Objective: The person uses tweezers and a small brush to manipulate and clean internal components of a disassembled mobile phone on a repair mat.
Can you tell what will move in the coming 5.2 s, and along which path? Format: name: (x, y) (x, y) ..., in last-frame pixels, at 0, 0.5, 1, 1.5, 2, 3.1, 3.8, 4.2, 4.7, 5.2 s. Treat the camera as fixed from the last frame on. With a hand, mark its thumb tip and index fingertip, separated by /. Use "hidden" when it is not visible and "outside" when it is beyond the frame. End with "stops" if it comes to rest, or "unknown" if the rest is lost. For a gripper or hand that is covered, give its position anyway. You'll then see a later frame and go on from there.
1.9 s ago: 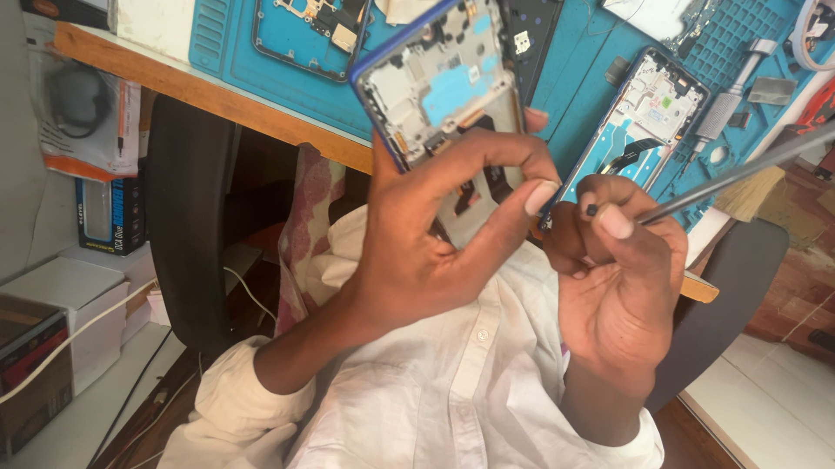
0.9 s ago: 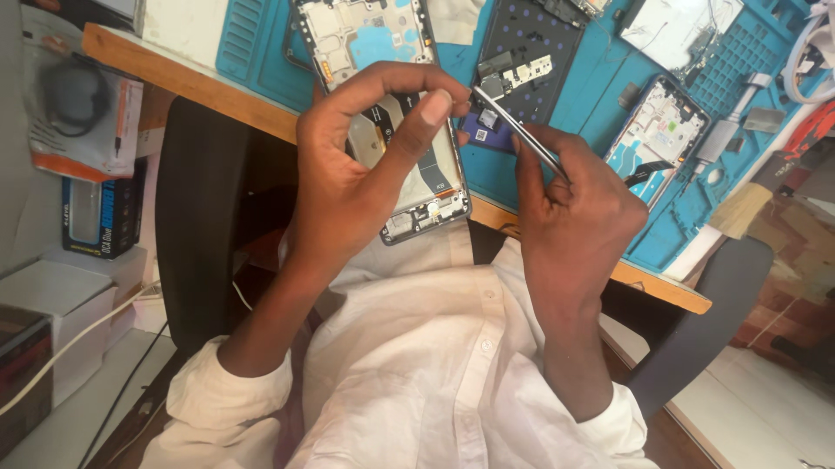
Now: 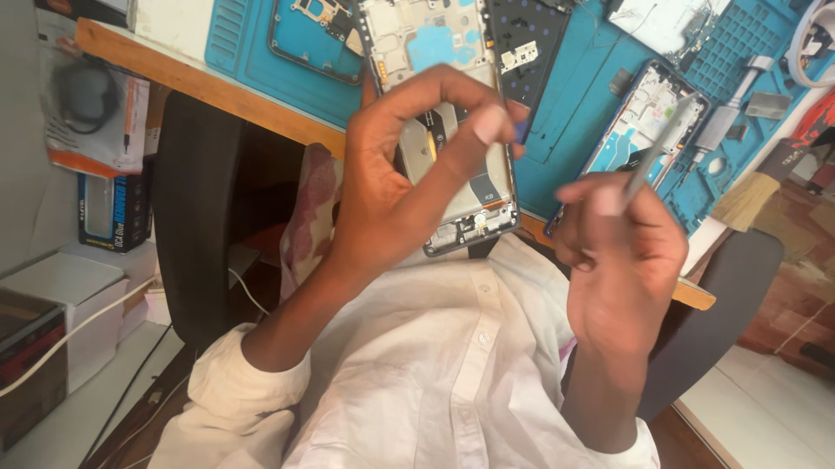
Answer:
blue phone chassis with black flex cables: (441, 117) (474, 128) (502, 164) (516, 172) (519, 171) (514, 179) (500, 185) (514, 202) (503, 172) (503, 166)
metal tweezers: (652, 156) (698, 236) (678, 265) (664, 280) (660, 278) (659, 308) (605, 329) (558, 368) (601, 289) (586, 301)
small coin vibration motor: (478, 224) (493, 242) (489, 265) (496, 273) (499, 272) (493, 281) (471, 292) (473, 301) (469, 282) (474, 275)
left hand: (502, 113)/(504, 133) (546, 147)/(529, 113) (467, 73)/(498, 1) (462, 70)/(527, 21) (466, 66)/(534, 55) (486, 75)/(517, 22) (462, 78)/(510, 29) (530, 98)/(571, 47) (517, 70)/(526, 4) (518, 73)/outside
right hand: (602, 193)/(572, 200) (623, 253)/(613, 235) (593, 275)/(626, 235) (589, 273)/(631, 246) (586, 271)/(631, 244) (569, 295)/(617, 282) (528, 321)/(570, 301) (555, 355)/(511, 338) (579, 293)/(571, 263) (556, 293)/(570, 269)

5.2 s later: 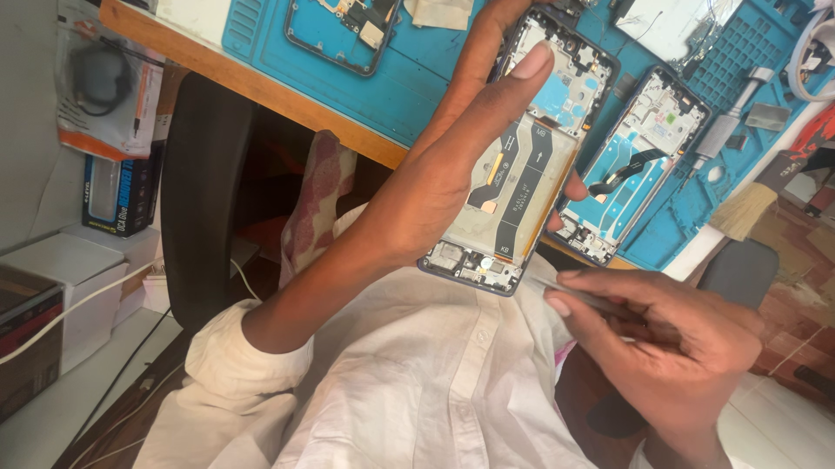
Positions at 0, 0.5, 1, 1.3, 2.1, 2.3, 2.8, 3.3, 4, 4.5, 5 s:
blue phone chassis with black flex cables: (521, 156) (519, 155) (516, 150) (518, 148) (528, 140) (528, 140) (529, 134) (541, 136) (543, 129) (509, 107) (493, 106)
metal tweezers: (594, 301) (567, 297) (552, 290) (547, 289) (539, 278) (536, 278) (562, 266) (548, 270) (561, 276) stops
small coin vibration motor: (487, 263) (486, 263) (484, 262) (484, 261) (492, 261) (486, 264) hidden hidden hidden (511, 239) (511, 238)
left hand: (544, 59)/outside (516, 81)/(531, 3) (543, 66)/outside (551, 76)/outside (571, 129)/outside (558, 142)/outside (568, 127)/outside (575, 149)/outside (566, 140)/outside (547, 104)/outside (537, 101)/outside
right hand: (563, 292)/(579, 268) (534, 298)/(553, 268) (535, 293)/(540, 267) (533, 292)/(541, 266) (541, 287)/(548, 264) (532, 287)/(544, 260) (530, 261)/(544, 241) (528, 268)/(543, 249) (537, 272)/(547, 247) (539, 271)/(552, 248) (537, 268)/(562, 244)

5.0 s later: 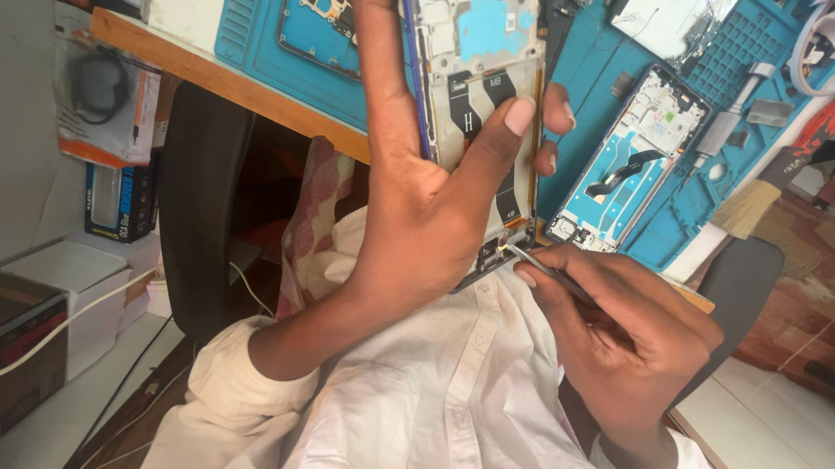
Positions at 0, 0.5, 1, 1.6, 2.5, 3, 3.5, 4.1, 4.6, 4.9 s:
blue phone chassis with black flex cables: (483, 111) (476, 117) (476, 127) (488, 123) (495, 140) (498, 154) (505, 152) (511, 143) (508, 138) (506, 138)
metal tweezers: (555, 276) (551, 281) (570, 291) (526, 299) (706, 216) (673, 220) (675, 224) (667, 224) (666, 216) (661, 200)
small coin vibration motor: (504, 245) (501, 251) hidden hidden (644, 221) (609, 221) (613, 209) (607, 209) (604, 211) hidden
left hand: (526, 106)/outside (524, 116)/outside (513, 113)/outside (519, 108)/outside (581, 235)/(586, 161) (587, 234)/(593, 200) (591, 229)/(588, 200) (584, 216)/(600, 195) (588, 210)/(598, 177) (592, 209)/(603, 176)
right hand: (532, 272)/(556, 248) (526, 274)/(557, 254) (533, 275)/(557, 260) (504, 250)/(531, 247) (654, 228)/(644, 232) (625, 233)/(614, 231) (615, 222)/(622, 222) (610, 225)/(615, 221) (616, 222)/(613, 214) (616, 218)/(598, 218)

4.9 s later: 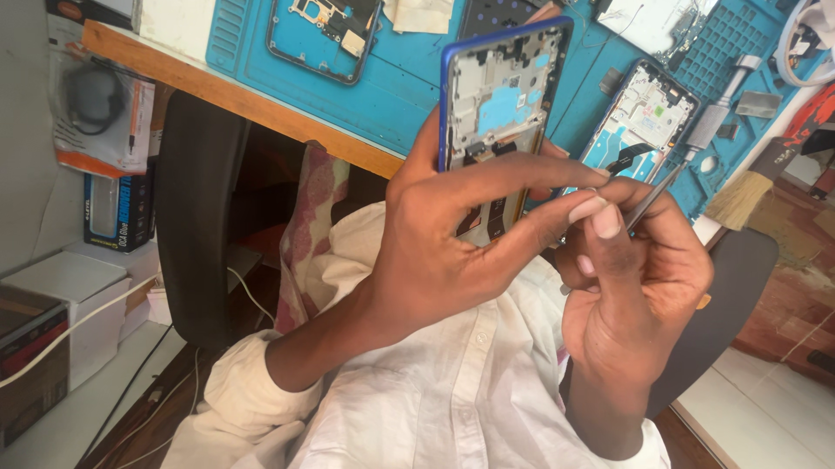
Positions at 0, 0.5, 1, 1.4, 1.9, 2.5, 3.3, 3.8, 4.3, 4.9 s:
blue phone chassis with black flex cables: (496, 141) (484, 131) (487, 136) (474, 132) (438, 163) (404, 239) (459, 174) (458, 174) (430, 160) (420, 155)
metal tweezers: (651, 198) (645, 192) (646, 194) (646, 216) (626, 270) (639, 264) (654, 262) (623, 267) (589, 259) (587, 202)
small coin vibration motor: hidden hidden hidden (580, 196) hidden hidden (580, 251) (569, 261) (543, 237) (535, 216)
left hand: (582, 209)/(591, 176) (580, 202)/(575, 186) (569, 206)/(577, 182) (559, 201)/(573, 177) (570, 251)/(587, 226) (380, 96)/(524, 175) (581, 281)/(588, 220) (552, 261)/(576, 242) (532, 230)/(540, 218) (534, 219)/(529, 192)
right hand: (607, 216)/(590, 217) (609, 209)/(587, 209) (609, 207)/(588, 211) (595, 217)/(601, 205) (574, 245)/(598, 239) (616, 289)/(600, 254) (598, 254)/(605, 255) (577, 250)/(596, 244) (550, 230)/(571, 224) (566, 226)/(550, 214)

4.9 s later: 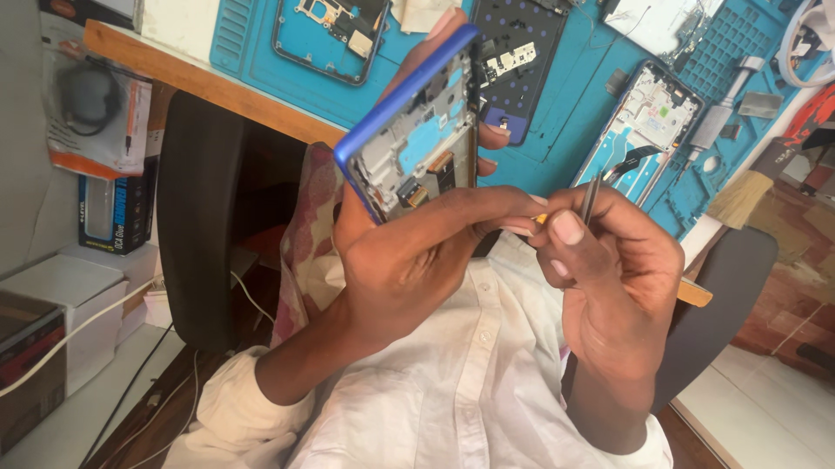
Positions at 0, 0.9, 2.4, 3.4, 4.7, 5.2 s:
blue phone chassis with black flex cables: (424, 156) (368, 138) (512, 229) (519, 232) (514, 229) (523, 238)
metal tweezers: (591, 202) (538, 107) (647, 194) (572, 176) (558, 180) (571, 193)
small coin vibration motor: (541, 218) hidden hidden (538, 99) stops
left hand: (539, 220)/(535, 194) (388, 141)/(348, 48) (469, 161)/(506, 101) (492, 185)/(514, 139) (482, 193)/(530, 138) (485, 201)/(534, 151)
right hand: (570, 226)/(554, 215) (520, 96)/(527, 100) (634, 200)/(664, 208) (567, 193)/(582, 180) (538, 198)/(556, 183) (556, 189)/(578, 186)

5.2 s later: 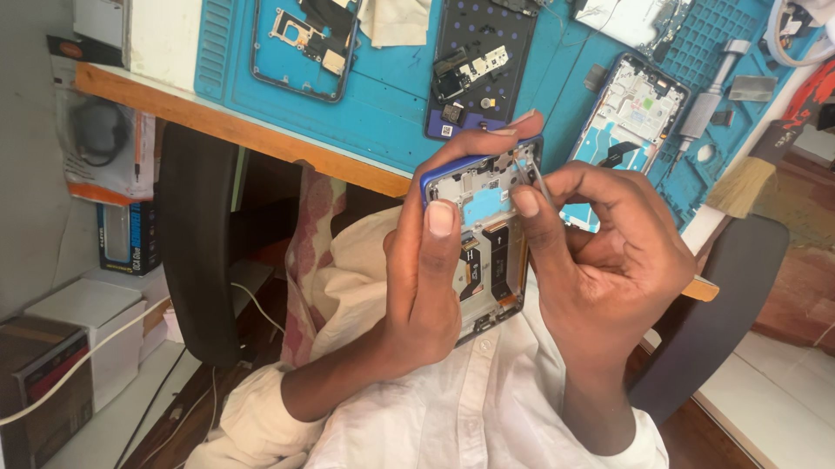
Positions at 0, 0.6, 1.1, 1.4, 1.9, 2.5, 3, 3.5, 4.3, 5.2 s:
blue phone chassis with black flex cables: (485, 237) (493, 246) (492, 246) (491, 244) (490, 246) (494, 250) (494, 254) (500, 243) (484, 249) (478, 295)
metal tweezers: (543, 189) (556, 192) (555, 214) (553, 211) (548, 207) (576, 232) (582, 231) (613, 260) (635, 196) (571, 209)
left hand: (440, 204)/(495, 151) (436, 197)/(499, 154) (439, 203)/(500, 158) (440, 202)/(500, 156) (445, 208)/(498, 160) (446, 203)/(509, 169) (439, 197)/(513, 171) (474, 249)/(526, 186) (434, 192)/(504, 157) (410, 161)/(502, 171)
right hand: (528, 186)/(549, 182) (551, 209)/(576, 198) (534, 200)/(557, 185) (537, 205)/(559, 189) (530, 206)/(551, 193) (540, 196)/(572, 183) (547, 199)/(581, 189) (544, 201)/(568, 190) (579, 201)/(597, 158) (570, 220)/(594, 202)

